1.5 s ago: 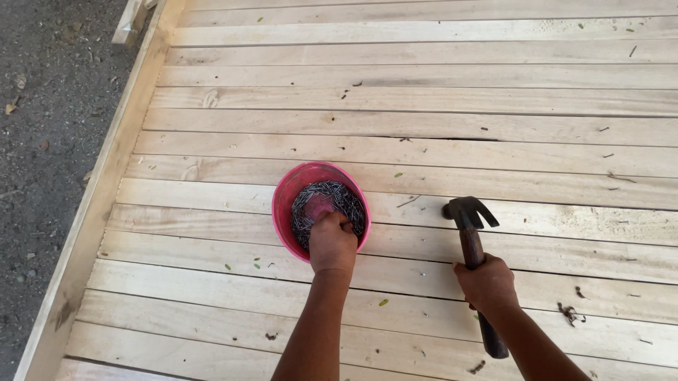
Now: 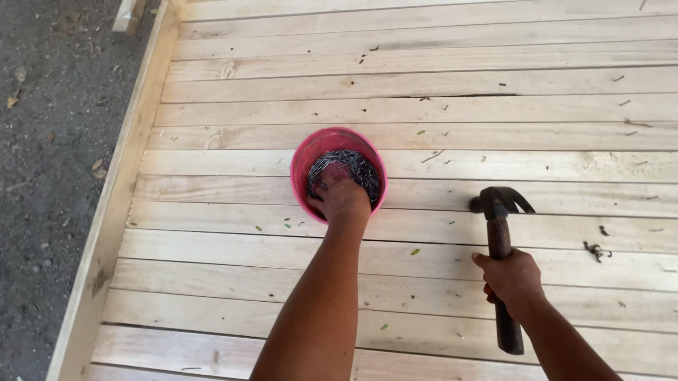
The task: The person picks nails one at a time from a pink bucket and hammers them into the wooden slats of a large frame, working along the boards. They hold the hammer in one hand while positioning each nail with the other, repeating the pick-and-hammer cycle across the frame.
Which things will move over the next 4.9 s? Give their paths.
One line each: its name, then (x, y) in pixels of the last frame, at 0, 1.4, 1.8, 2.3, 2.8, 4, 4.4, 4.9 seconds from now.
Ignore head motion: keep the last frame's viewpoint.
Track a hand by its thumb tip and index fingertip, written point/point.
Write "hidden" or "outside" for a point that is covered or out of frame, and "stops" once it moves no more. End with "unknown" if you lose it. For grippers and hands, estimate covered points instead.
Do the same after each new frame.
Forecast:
pink bucket of nails: (339, 176) (224, 271) (195, 288) (158, 314) (152, 321) stops
claw hammer: (500, 246) (356, 338) (344, 356) (346, 366) (346, 373) outside outside outside
small steel nail: hidden hidden hidden hidden hidden (198, 307) (295, 380) outside
left hand: (354, 190)/(337, 174) (256, 278)/(249, 258) (236, 294)/(234, 274) (210, 299)/(211, 288) (225, 305)/(207, 281) (203, 305)/(202, 296) outside/(299, 378) outside
right hand: (473, 257)/(487, 272) (335, 355)/(352, 355) (321, 375)/(334, 379) outside/(341, 380) outside outside outside outside

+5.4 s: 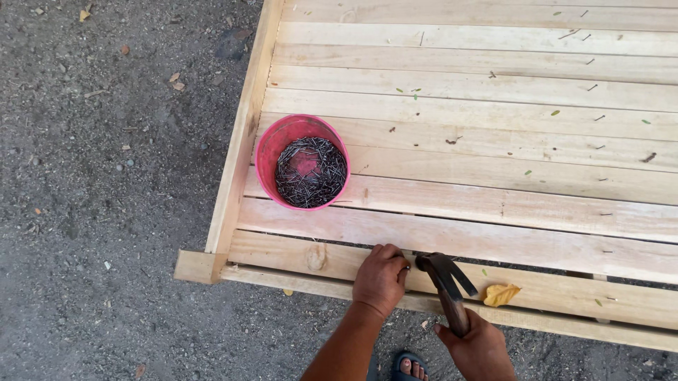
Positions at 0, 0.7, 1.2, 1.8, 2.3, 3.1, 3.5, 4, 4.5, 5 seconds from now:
claw hammer: (452, 305) (452, 309) (451, 305) (460, 307) (467, 308) (445, 298) stops
left hand: (405, 270)/(406, 268) (389, 264)/(397, 251) (377, 259)/(384, 250) (377, 260)/(384, 248) (375, 259)/(383, 247) (372, 244)/(381, 231) (325, 181)/(323, 173) (326, 165)/(325, 160) (323, 167)/(324, 155) (324, 172)/(325, 162)
right hand: (436, 327)/(452, 322) (435, 331)/(450, 324) (436, 327)/(448, 316) (431, 322)/(452, 302) (439, 317)/(453, 304) (428, 320)/(442, 303) (427, 320)/(442, 303) (427, 320)/(442, 307) (428, 320)/(443, 305) (425, 318)/(440, 311)

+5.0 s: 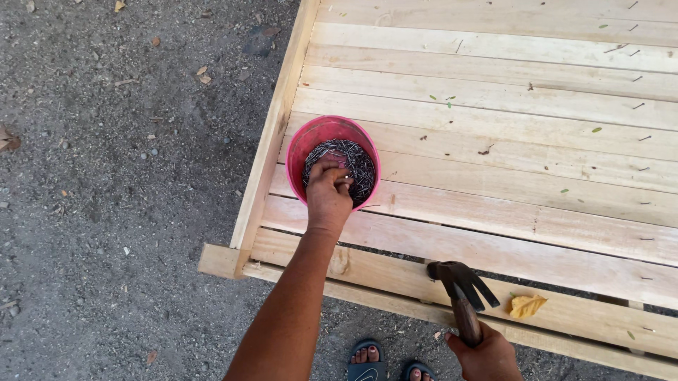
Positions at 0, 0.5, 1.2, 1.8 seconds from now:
claw hammer: (464, 312) (481, 306) (473, 311) (470, 286)
small steel nail: (346, 177) (424, 209) (431, 241) (430, 243)
left hand: (349, 175)/(352, 165) (421, 207)/(425, 201) (430, 241)/(433, 236) (431, 242)/(433, 240)
right hand: (442, 332)/(457, 325) (458, 327)/(473, 336) (455, 332)/(473, 332) (454, 309)/(470, 318)

